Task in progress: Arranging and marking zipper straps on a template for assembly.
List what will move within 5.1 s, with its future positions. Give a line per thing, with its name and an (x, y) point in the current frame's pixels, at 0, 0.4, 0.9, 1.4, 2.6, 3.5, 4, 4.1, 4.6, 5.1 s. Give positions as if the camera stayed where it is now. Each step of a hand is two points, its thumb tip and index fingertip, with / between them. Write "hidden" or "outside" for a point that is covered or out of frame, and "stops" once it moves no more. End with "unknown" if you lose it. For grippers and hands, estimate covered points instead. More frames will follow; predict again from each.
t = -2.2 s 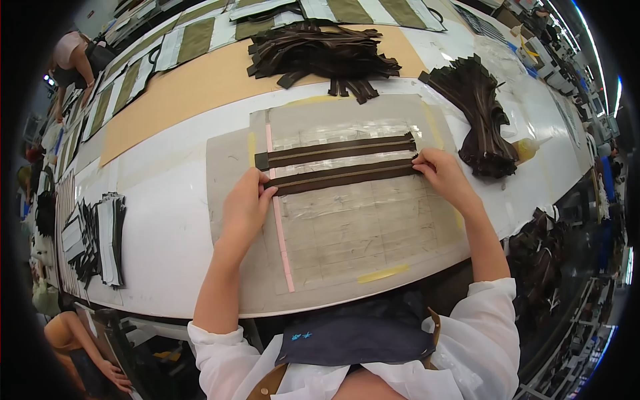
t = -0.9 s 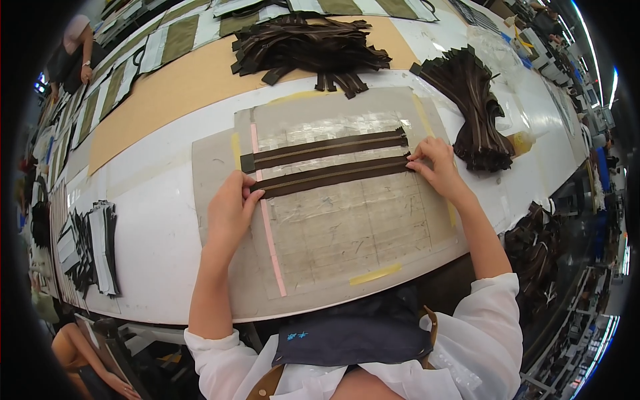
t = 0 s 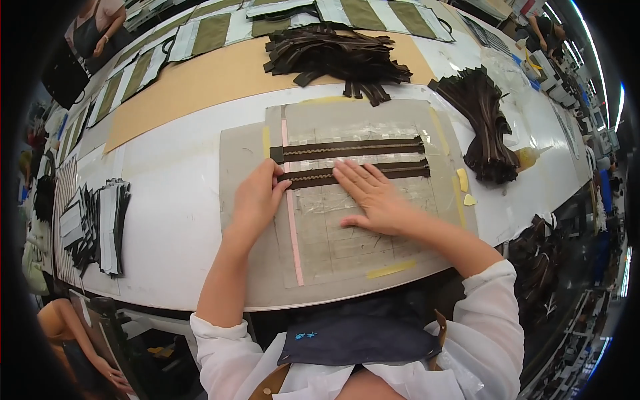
bunch of brown zipper straps: (366, 89) (366, 89) (366, 89) (354, 78) (356, 81) (374, 88) (361, 93) (351, 93) (324, 106) (343, 104)
left hand: (286, 183)/(276, 176) (286, 180)/(275, 173) (283, 174)/(276, 171) (275, 164)/(270, 168) (274, 156)/(269, 161) (269, 151)/(267, 154) (343, 118)/(335, 99) (347, 107)/(341, 97) (326, 95)/(328, 95) (255, 86)/(259, 98)
right hand: (337, 224)/(334, 171) (395, 207)/(400, 163) (380, 85)/(383, 78) (357, 82)/(367, 65) (365, 87)/(371, 76) (381, 58)/(382, 56) (344, 47)/(345, 44) (340, 47)/(340, 45) (340, 97)/(339, 99) (379, 64)/(378, 70)

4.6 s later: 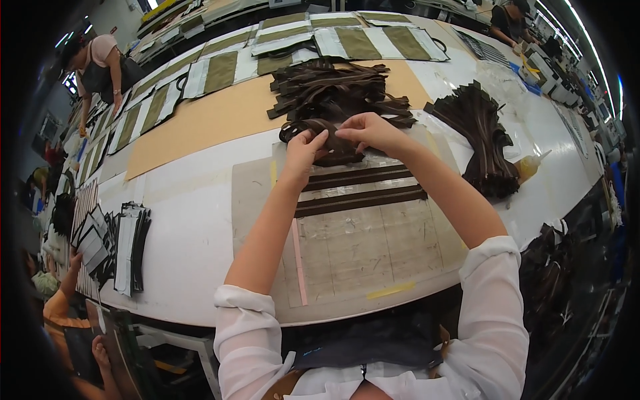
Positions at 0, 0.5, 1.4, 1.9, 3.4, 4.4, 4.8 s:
brown zipper strap: hidden hidden (195, 149) (388, 277) stops
brown zipper strap, split open: hidden hidden (355, 154) (383, 261) stops
brown zipper strap: hidden hidden hidden hidden (386, 163) (376, 109) (169, 105)
bunch of brown zipper straps: (325, 140) (343, 137) (388, 145) stops
left hand: (325, 130)/(328, 129) (259, 126)/(264, 137) (110, 129)/(115, 171) (353, 180)/(343, 183) (355, 167)/(351, 162) (316, 118)/(318, 127) (163, 97)/(162, 98)
right hand: (338, 131)/(338, 133) (371, 96)/(371, 102) (416, 131)/(425, 146) (438, 226)/(440, 221) (379, 150)/(376, 149) (396, 142)/(382, 144) (404, 137)/(392, 139)

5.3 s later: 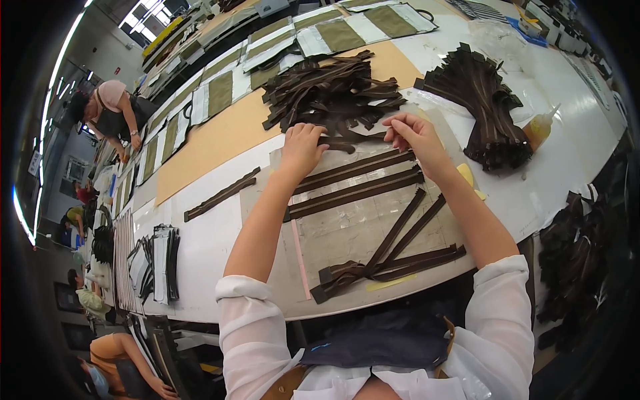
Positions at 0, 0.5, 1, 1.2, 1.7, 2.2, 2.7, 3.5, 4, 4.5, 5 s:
brown zipper strap: (337, 145) (358, 142) (362, 157) (351, 157) (308, 126) (386, 147) (345, 132) (376, 136) (334, 145) (361, 170) (299, 170)
left hand: (324, 146)/(321, 132) (357, 149)/(351, 140) (367, 151)/(360, 159) (348, 135)/(351, 146) (207, 132)/(218, 129) (372, 106)/(385, 119) (289, 85)/(310, 81) (318, 143)/(320, 126) (329, 141)/(349, 88) (332, 167)/(357, 105) (197, 191)/(178, 147)
right hand: (393, 121)/(382, 125) (370, 148)/(370, 130) (380, 160)/(363, 130) (385, 156)/(367, 127) (415, 117)/(401, 113) (363, 171)/(358, 145) (374, 191)/(361, 191) (396, 130)/(387, 93) (396, 139)/(376, 129) (372, 178)/(374, 168) (390, 161)/(395, 154)

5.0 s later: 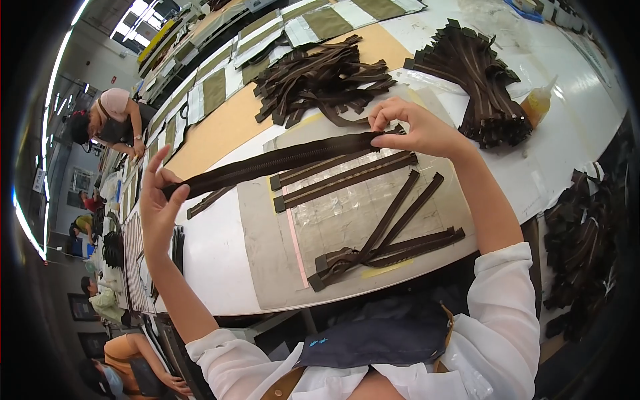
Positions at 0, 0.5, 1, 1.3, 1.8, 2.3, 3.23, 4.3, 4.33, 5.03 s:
brown zipper strap: (285, 159) (327, 201) (330, 208) (355, 224) (351, 210) (351, 203) stops
left hand: (190, 187)/(170, 147) (261, 225)/(259, 203) (266, 228)/(264, 208) (290, 234)/(288, 212) (291, 233)/(283, 221) (293, 230)/(285, 219) (287, 239)/(290, 223) (291, 244)/(290, 224) (294, 245)/(291, 224) (303, 254)/(294, 224)
right hand: (378, 144)/(383, 136) (402, 178)/(405, 174) (409, 189)/(410, 181) (438, 211)/(442, 208) (427, 184)/(425, 179) (429, 175)/(424, 174) (428, 178)/(429, 176) (430, 180)/(433, 175) (430, 180)/(434, 176) (376, 214)/(360, 185)

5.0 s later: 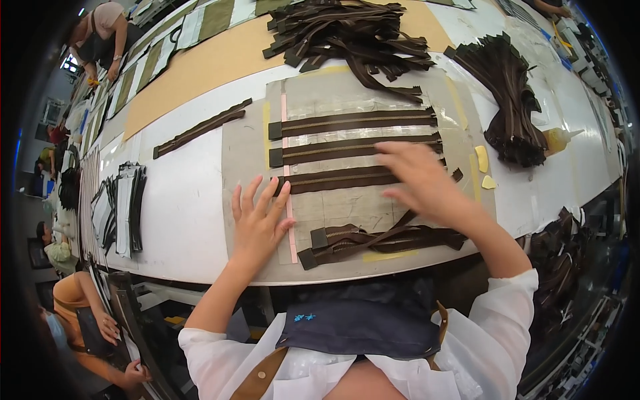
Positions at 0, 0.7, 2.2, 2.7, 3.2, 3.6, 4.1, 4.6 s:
brown zipper strap: (384, 242) (384, 242) (378, 251) (310, 209) (371, 195) (368, 195) (366, 196) (360, 212)
left hand: (290, 221)/(289, 185) (294, 225)/(284, 184) (322, 254)/(343, 244) (196, 211)/(205, 205) (276, 206)/(267, 196) (282, 201)/(271, 189) (284, 203)/(277, 188) (277, 213)/(270, 208)
right hand: (389, 195)/(382, 159) (409, 221)/(410, 163) (364, 262)/(367, 245) (434, 214)/(444, 202) (451, 207)/(448, 187) (451, 210)/(448, 191) (451, 212)/(449, 194) (448, 213)/(449, 208)

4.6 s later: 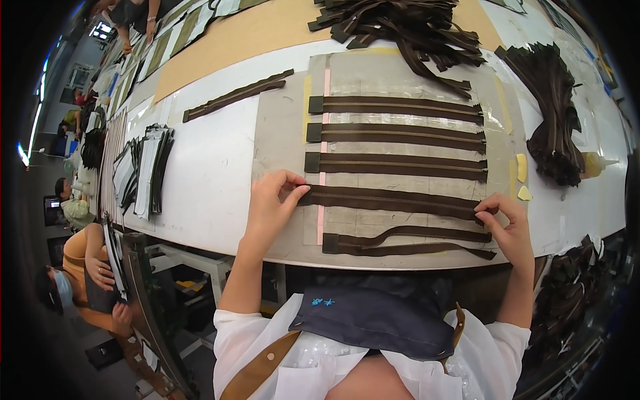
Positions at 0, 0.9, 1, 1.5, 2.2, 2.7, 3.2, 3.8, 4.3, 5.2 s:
brown zipper strap, split open: (409, 240) (409, 240) (409, 240) (409, 240) (409, 240) (409, 240) (409, 240) (409, 240) (401, 239) (370, 246)
left hand: (306, 190)/(299, 185) (314, 201)/(313, 186) (312, 201)/(312, 186) (307, 200)/(310, 186) (307, 200)/(308, 185) (308, 217)/(321, 194) (311, 219)/(323, 194) (307, 219)/(323, 195) (331, 238)/(331, 218) (286, 246)/(276, 238)
right hand: (481, 216)/(482, 211) (487, 207)/(489, 205) (485, 206)/(488, 204) (483, 203)/(488, 203) (483, 206)/(490, 202) (486, 206)/(492, 202) (428, 215)/(426, 179) (426, 255)/(443, 192) (409, 258)/(414, 220) (429, 257)/(436, 247)

